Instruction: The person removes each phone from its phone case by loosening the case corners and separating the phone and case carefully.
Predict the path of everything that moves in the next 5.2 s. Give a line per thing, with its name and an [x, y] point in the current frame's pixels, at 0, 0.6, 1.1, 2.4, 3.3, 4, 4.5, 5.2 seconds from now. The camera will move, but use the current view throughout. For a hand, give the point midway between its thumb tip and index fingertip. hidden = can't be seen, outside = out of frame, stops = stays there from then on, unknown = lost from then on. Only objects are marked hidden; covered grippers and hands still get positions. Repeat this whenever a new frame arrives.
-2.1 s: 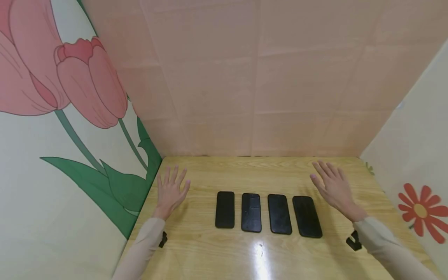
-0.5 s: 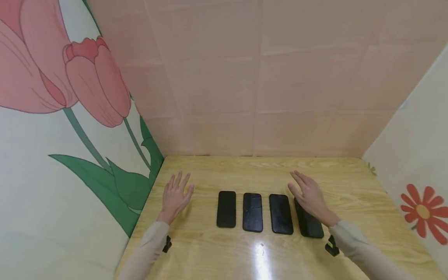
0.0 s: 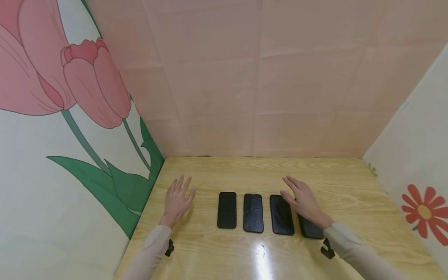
left hand: [200, 183] [202, 185] [204, 189] [215, 198] [226, 207] [231, 208] [232, 207] [234, 204]
right hand: [291, 185] [281, 187] [271, 189] [247, 198] [243, 199] [242, 201] [243, 199] [240, 193]

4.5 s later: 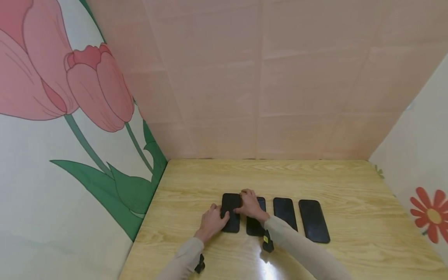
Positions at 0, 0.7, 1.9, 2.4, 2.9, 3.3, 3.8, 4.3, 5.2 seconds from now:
black smartphone: [231, 212] [229, 209] [234, 207] [235, 205] stops
black phone case: [231, 212] [229, 209] [234, 208] [235, 206] stops
left hand: [233, 210] [235, 207] [236, 203] [237, 203] [242, 200] stops
right hand: [244, 202] [241, 196] [247, 191] [249, 187] [254, 188] [256, 190] [257, 193] [258, 195] [253, 189]

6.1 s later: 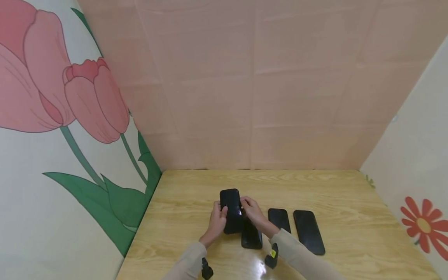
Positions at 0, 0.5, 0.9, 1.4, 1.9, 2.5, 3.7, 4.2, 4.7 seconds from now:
black smartphone: [232, 210] [228, 208] [227, 205] [228, 205] [230, 206] [228, 206] [229, 204] [226, 203] [224, 204]
black phone case: [232, 211] [228, 208] [227, 206] [228, 206] [230, 206] [228, 207] [229, 205] [226, 203] [224, 205]
left hand: [234, 205] [231, 203] [230, 200] [230, 201] [233, 203] [230, 204] [230, 202] [227, 201] [225, 203]
right hand: [248, 201] [245, 205] [243, 210] [247, 211] [251, 210] [251, 212] [251, 209] [247, 208] [243, 209]

